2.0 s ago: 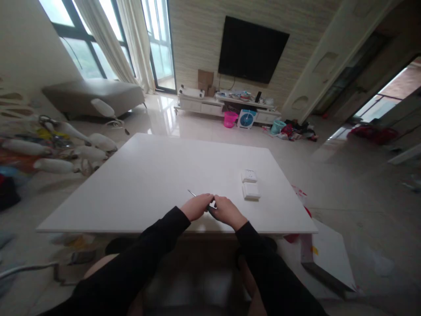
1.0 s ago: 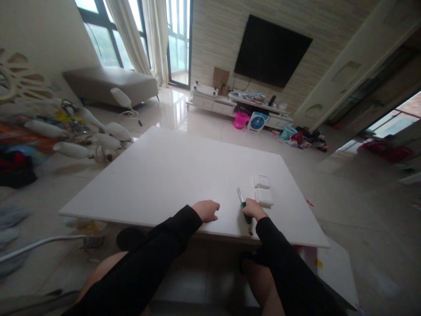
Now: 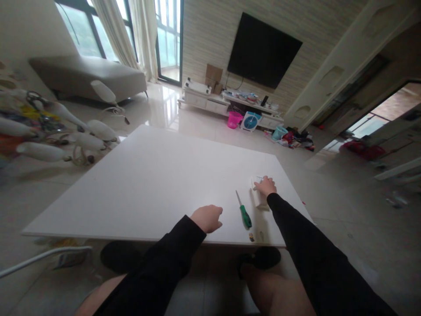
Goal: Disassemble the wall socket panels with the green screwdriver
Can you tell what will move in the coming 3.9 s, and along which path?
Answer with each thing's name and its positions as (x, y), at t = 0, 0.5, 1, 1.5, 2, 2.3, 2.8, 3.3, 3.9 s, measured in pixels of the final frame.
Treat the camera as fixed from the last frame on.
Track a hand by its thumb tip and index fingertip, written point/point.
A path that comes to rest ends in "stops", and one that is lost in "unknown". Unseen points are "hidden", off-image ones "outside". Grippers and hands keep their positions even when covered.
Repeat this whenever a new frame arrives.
green-handled screwdriver: (244, 213) (244, 213) (244, 213) (244, 213) (244, 213) (244, 213) (244, 213) (243, 205) (243, 199)
wall socket with dark frame: (257, 183) (262, 182) (249, 184) (213, 199) (214, 195) (205, 192) (203, 209) (204, 211) (204, 213)
white socket cover plate: (259, 180) (263, 178) (253, 183) (216, 199) (228, 192) (228, 199) (224, 216) (227, 219) (227, 219)
left hand: (219, 224)/(220, 215) (214, 222)/(214, 213) (218, 211)/(219, 205) (209, 192)/(207, 186) (211, 188)/(208, 184) (199, 185)/(199, 188) (200, 201)/(198, 198) unknown
right hand: (256, 183)/(264, 179) (257, 181)/(270, 177) (248, 187)/(253, 185) (207, 205)/(219, 195) (222, 198)/(225, 189) (223, 208)/(231, 189) (227, 227)/(225, 204) (240, 213)/(239, 203) (243, 206)/(243, 200)

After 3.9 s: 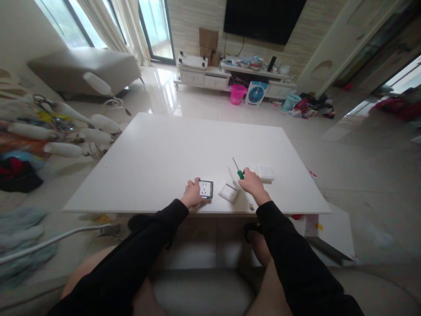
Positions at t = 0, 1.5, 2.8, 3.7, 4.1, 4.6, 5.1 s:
green-handled screwdriver: (240, 174) (214, 171) (206, 173) stops
left hand: (207, 202)/(199, 180) (217, 166)/(222, 160) (217, 169)/(212, 165) (215, 165)/(219, 166) (220, 168)/(214, 166) (220, 169)/(212, 169) (215, 164)/(220, 166)
right hand: (242, 181)/(242, 175) (213, 172)/(215, 160) (211, 198)/(211, 186) stops

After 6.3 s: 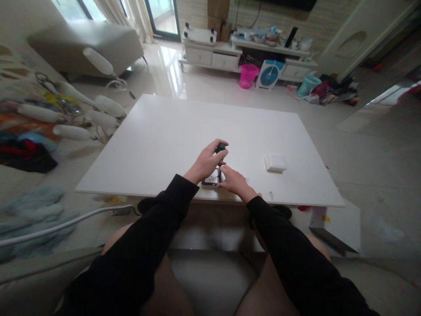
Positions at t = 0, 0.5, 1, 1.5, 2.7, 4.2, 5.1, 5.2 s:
left hand: (227, 152)/(227, 146) (230, 156)/(224, 146) (231, 158)/(220, 148) (232, 160)/(222, 151) (228, 163)/(226, 154) (225, 160)/(221, 150) (223, 161)/(222, 153) (226, 162)/(219, 153)

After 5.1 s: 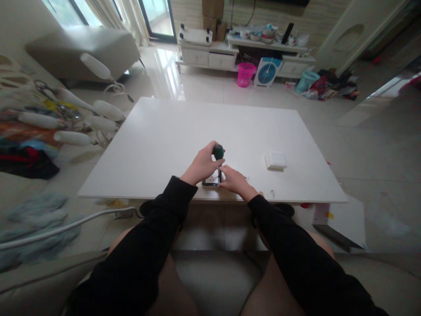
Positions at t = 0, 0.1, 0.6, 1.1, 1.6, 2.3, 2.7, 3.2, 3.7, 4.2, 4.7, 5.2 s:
green-handled screwdriver: (218, 155) (218, 158) (218, 155) (217, 156) (217, 158) (219, 157) (219, 155) (217, 150) (214, 146) stops
left hand: (223, 161)/(221, 153) (226, 162)/(218, 153) (221, 163)/(224, 150) (220, 164)/(222, 148) (226, 163)/(220, 153) (227, 162)/(222, 155) (221, 163)/(225, 151) (225, 155)/(222, 146) (222, 150)/(217, 142) stops
right hand: (218, 186)/(218, 173) (218, 186)/(217, 172) (218, 186)/(218, 173) (218, 186)/(218, 172) (218, 186)/(217, 171) (218, 186)/(217, 171) (218, 186)/(218, 173) (219, 187)/(218, 173) (220, 177)/(219, 175) stops

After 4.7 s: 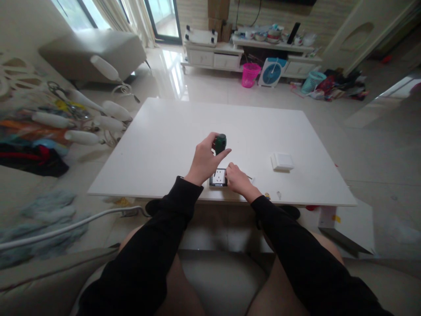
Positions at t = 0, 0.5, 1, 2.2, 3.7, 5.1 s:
right hand: (227, 176)/(225, 175) (228, 176)/(226, 174) (227, 174)/(226, 174) (226, 174)/(225, 175) (229, 175)/(227, 176) (250, 169)/(247, 166)

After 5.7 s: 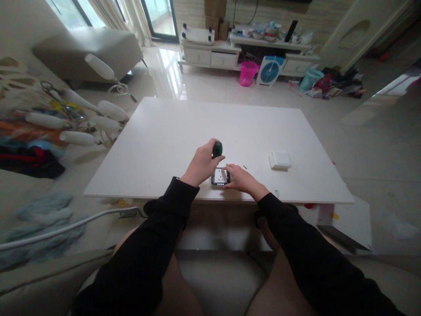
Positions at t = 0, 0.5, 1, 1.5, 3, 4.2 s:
left hand: (223, 157)/(222, 148) (225, 161)/(221, 155) (217, 158)/(224, 142) (224, 157)/(226, 148) (225, 148)/(228, 152) (228, 151)/(224, 148)

